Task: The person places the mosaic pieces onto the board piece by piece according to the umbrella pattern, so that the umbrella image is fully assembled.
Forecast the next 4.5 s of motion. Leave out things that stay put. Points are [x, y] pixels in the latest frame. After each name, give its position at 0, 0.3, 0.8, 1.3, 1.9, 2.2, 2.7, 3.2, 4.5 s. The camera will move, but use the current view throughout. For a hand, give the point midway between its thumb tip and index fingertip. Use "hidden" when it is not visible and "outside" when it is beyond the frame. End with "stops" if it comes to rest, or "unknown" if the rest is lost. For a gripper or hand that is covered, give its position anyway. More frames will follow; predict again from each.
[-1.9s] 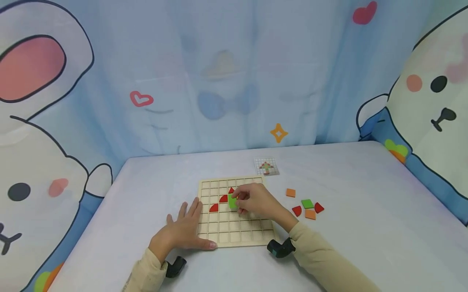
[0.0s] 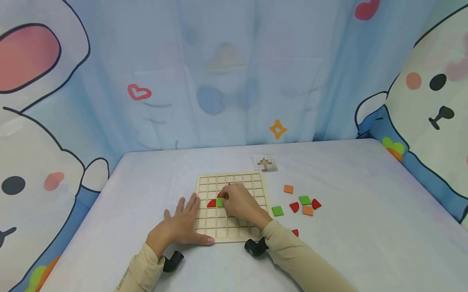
right hand: [235, 198] [236, 198] [236, 199] [245, 188] [267, 174] [276, 182] [286, 207] [289, 212] [303, 196]

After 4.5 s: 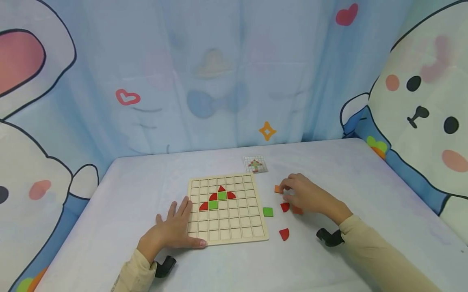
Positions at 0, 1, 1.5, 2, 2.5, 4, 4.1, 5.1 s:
orange square tile: [279, 189] [275, 188] [257, 191] [238, 197] [225, 204] stops
right hand: [293, 195] [285, 184] [270, 188] [253, 193] [241, 199] [254, 191] [259, 190] [286, 197]

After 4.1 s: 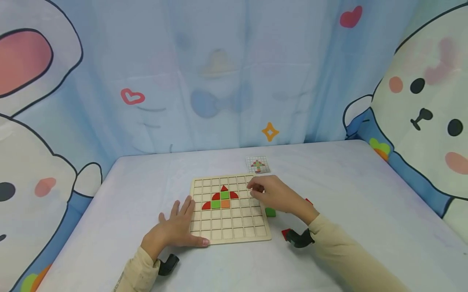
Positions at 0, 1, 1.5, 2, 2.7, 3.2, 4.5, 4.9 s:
green square tile: [271, 213] [271, 213] [270, 211] [266, 204] [245, 189] [238, 197] [235, 201] [235, 202]
right hand: [262, 190] [289, 197] [281, 211] [276, 200] [258, 186] [252, 192] [250, 197] [249, 198]

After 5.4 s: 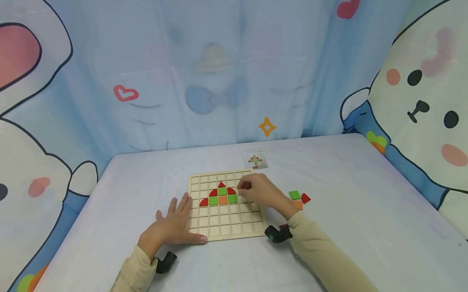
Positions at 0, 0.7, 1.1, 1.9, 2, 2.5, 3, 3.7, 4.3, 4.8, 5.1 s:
red quarter-circle tile: [286, 202] [286, 202] [281, 200] [272, 194] [272, 193] [267, 183] [262, 182] [252, 185] [245, 191] [242, 195] [241, 197]
right hand: [251, 191] [282, 190] [287, 193] [283, 195] [283, 195] [277, 181] [273, 178] [264, 183] [258, 188] [256, 193] [255, 194]

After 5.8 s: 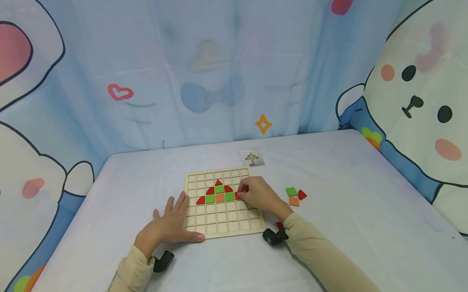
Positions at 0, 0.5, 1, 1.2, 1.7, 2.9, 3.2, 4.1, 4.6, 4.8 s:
green square tile: [291, 191] [291, 191] [291, 191] [291, 191] [291, 191] [291, 191] [291, 191] [287, 186] [265, 188] [257, 189]
right hand: [251, 193] [256, 187] [286, 183] [298, 184] [311, 195] [315, 193] [309, 190] [299, 183] [278, 184] [271, 186]

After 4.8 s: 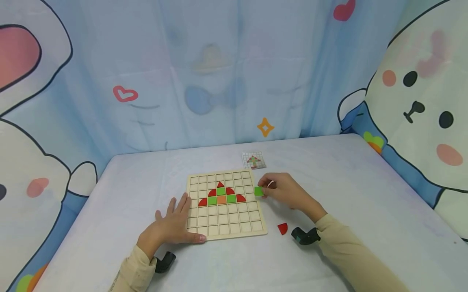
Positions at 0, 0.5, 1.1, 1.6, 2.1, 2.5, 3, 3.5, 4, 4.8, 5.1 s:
green square tile: [259, 191] [243, 195] [231, 201] [224, 206] stops
right hand: [273, 188] [257, 191] [244, 196] [238, 202] [237, 203] [237, 204] [238, 204] [259, 197] [290, 196] [302, 205] [302, 205]

